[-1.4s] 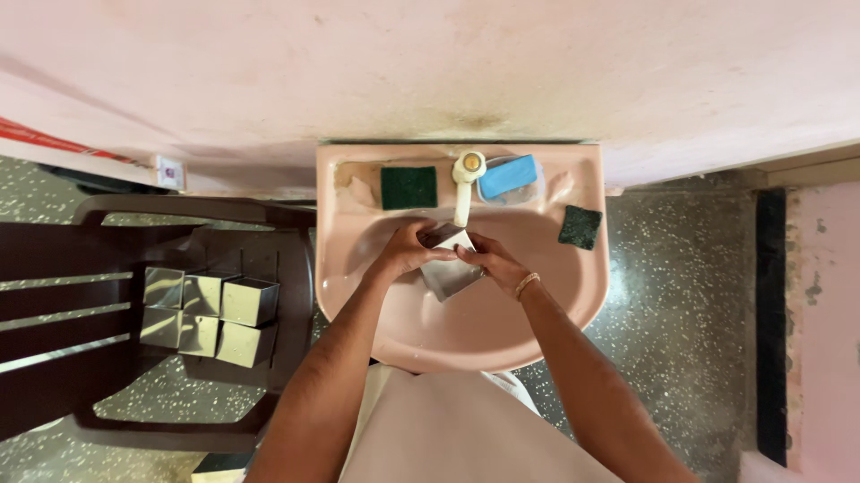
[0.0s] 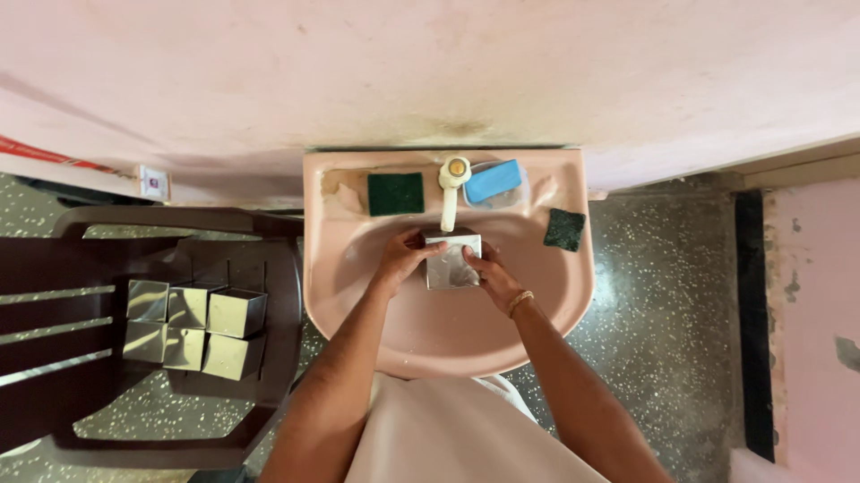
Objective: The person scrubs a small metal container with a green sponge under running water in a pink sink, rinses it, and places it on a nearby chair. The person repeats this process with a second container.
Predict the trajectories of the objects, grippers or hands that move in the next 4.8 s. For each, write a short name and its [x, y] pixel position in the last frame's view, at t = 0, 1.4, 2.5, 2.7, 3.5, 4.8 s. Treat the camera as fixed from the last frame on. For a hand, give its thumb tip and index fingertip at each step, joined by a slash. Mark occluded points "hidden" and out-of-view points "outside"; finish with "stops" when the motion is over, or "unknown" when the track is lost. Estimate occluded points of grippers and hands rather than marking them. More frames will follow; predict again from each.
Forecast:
shiny square steel container: [453, 260] [469, 265] [458, 262] [432, 260] [451, 258] [452, 267]
left hand: [443, 248]/[433, 242] [449, 246]/[447, 247] [440, 240]/[439, 237] [420, 245]/[411, 237] [450, 243]/[439, 233] [448, 295]/[445, 235]
right hand: [465, 250]/[460, 242] [476, 251]/[475, 247] [467, 247]/[465, 239] [443, 247]/[444, 236] [457, 244]/[469, 261] [445, 271]/[475, 235]

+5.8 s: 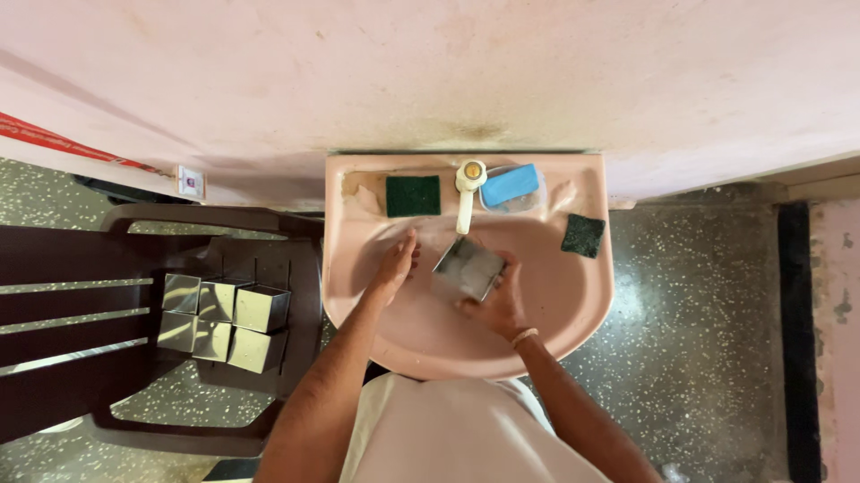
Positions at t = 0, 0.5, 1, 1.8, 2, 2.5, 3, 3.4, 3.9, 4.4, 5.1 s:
shiny square steel container: [469, 268] [465, 260] [458, 276] [455, 278] [457, 261] [460, 267] [468, 269] [462, 267] [445, 266] [451, 274] [439, 257]
left hand: [408, 233]/[419, 249] [408, 237]/[411, 254] [444, 306]/[445, 244] [451, 305]/[455, 248] [452, 292]/[436, 231] [450, 300]/[443, 241] [421, 240]/[424, 249] [405, 237]/[409, 252] [403, 236]/[409, 250] [418, 240]/[413, 253] [450, 284]/[422, 232]
right hand: [448, 291]/[488, 244] [453, 291]/[494, 250] [447, 318]/[480, 259] [549, 287]/[546, 268] [532, 290]/[524, 266] [463, 293]/[488, 242] [456, 284]/[494, 239] [455, 293]/[487, 240] [450, 296]/[477, 241] [449, 304]/[469, 243] [461, 274]/[450, 265]

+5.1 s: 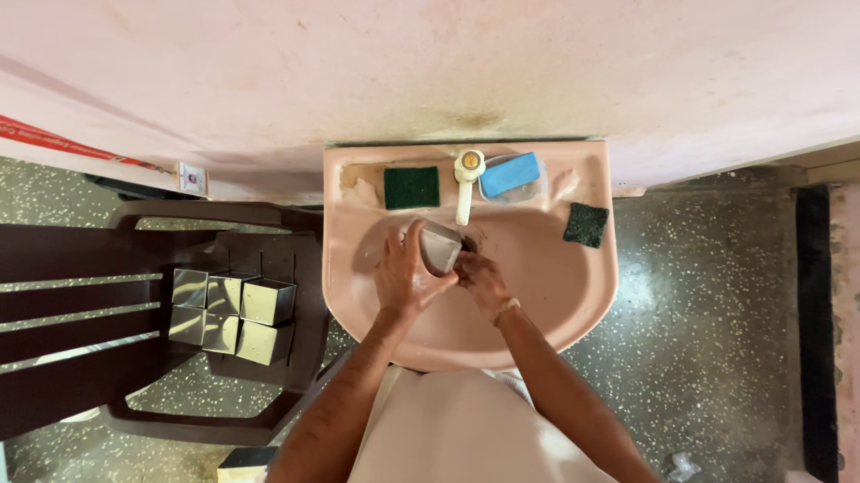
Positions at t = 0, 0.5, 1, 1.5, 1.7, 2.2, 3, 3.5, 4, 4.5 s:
shiny square steel container: [438, 248] [423, 248] [434, 262] [457, 260] [463, 262] [470, 268] [460, 262] [465, 251] [462, 263] [462, 261]
left hand: [450, 275]/[421, 223] [437, 284]/[428, 243] [418, 252]/[409, 243] [437, 238]/[443, 247] [445, 239]/[452, 249] [450, 239]/[460, 247] [446, 245]/[450, 255] [444, 231]/[452, 249] [445, 226]/[442, 256] [451, 240]/[452, 252]
right hand: [463, 265]/[452, 256] [458, 229]/[449, 242] [461, 232]/[452, 226] [483, 230]/[468, 220] [485, 239]/[469, 221] [489, 240]/[491, 238] [483, 249]/[486, 249] [476, 249]/[488, 236] [481, 241]/[485, 262] [479, 248]/[493, 255]

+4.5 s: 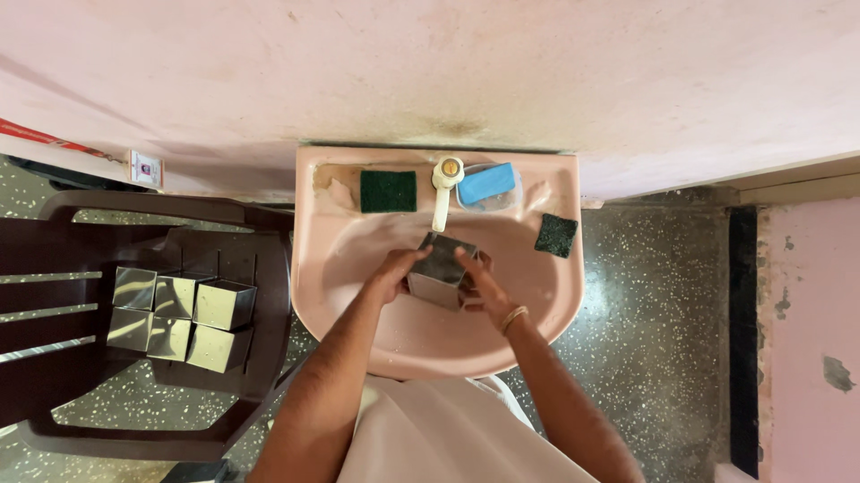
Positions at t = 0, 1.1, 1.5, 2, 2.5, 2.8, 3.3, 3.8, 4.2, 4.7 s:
shiny square steel container: [441, 268] [431, 258] [423, 278] [400, 286] [427, 292] [452, 260] [421, 272] [414, 278] [435, 278] [466, 290]
white tap knob with gold cap: [449, 169] [449, 169] [449, 169] [449, 169] [449, 169] [449, 169] [450, 168] [444, 170] [453, 196] [453, 196]
left hand: [429, 248]/[430, 260] [431, 297]/[408, 227] [429, 297]/[387, 234] [406, 266]/[402, 273] [437, 255]/[433, 269] [446, 231]/[448, 245] [416, 237]/[420, 256] [393, 246]/[416, 264] [420, 250]/[445, 265] [413, 243]/[419, 272]
right hand: [459, 257]/[471, 264] [452, 265]/[438, 257] [438, 235]/[432, 242] [444, 228]/[449, 234] [449, 272]/[436, 276] [459, 295]/[441, 280] [468, 190]/[440, 181] [433, 173]/[455, 158] [413, 312]/[445, 245] [472, 278]/[484, 254]

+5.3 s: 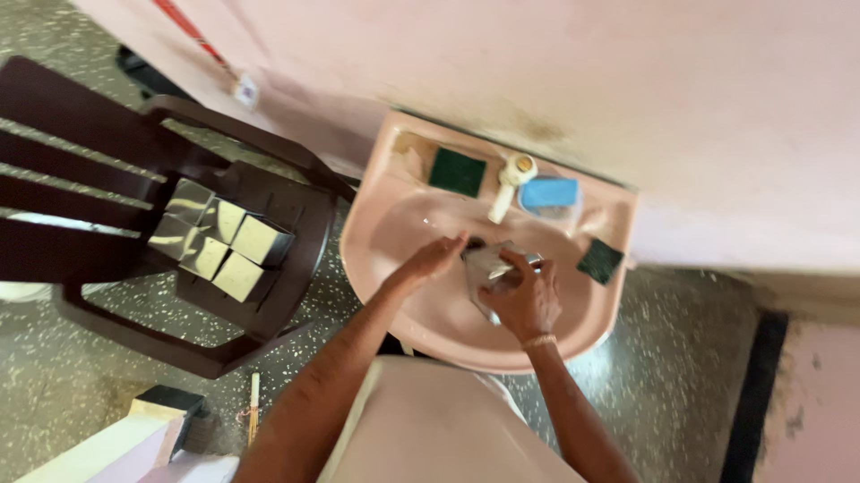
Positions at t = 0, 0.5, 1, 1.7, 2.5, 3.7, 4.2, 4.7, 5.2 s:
shiny square steel container: [494, 275] [563, 332] [696, 353] [721, 372] [311, 147] stops
left hand: [466, 233]/[453, 266] [539, 262]/[545, 268] [590, 365]/[582, 368] [598, 383]/[591, 384] outside outside outside outside outside
right hand: [483, 284]/[502, 252] [553, 344]/[619, 317] [662, 355]/[732, 344] [686, 368]/[774, 362] outside outside outside outside outside

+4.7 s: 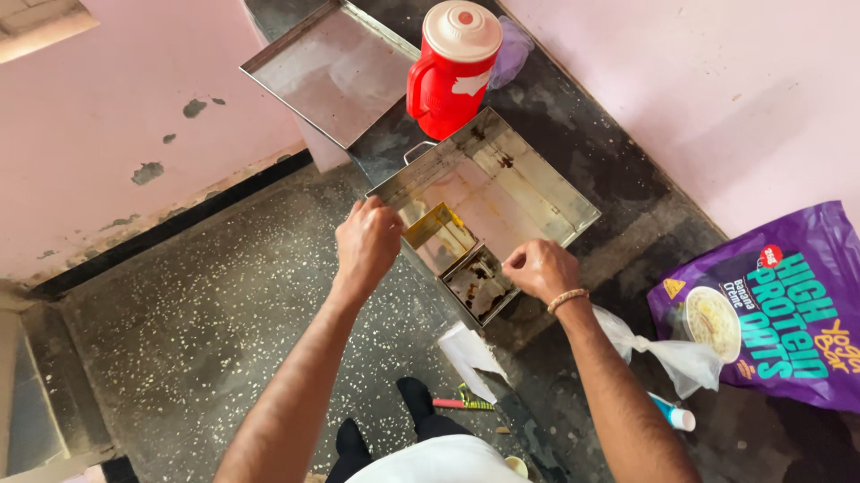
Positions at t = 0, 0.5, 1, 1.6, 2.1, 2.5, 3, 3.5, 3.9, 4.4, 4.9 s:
yellow-stained square steel container: [439, 237] [444, 242] [425, 185] outside outside outside outside outside outside stops
square steel container with dark residue: [480, 282] [489, 279] [499, 239] outside outside outside outside outside outside outside outside
left hand: [396, 225]/[397, 227] [420, 216]/[413, 214] [385, 173]/[383, 174] outside outside outside outside outside outside outside outside
right hand: [505, 265]/[511, 264] [510, 264]/[515, 267] [521, 213]/[528, 214] [76, 284]/[89, 269] outside outside outside outside outside outside outside

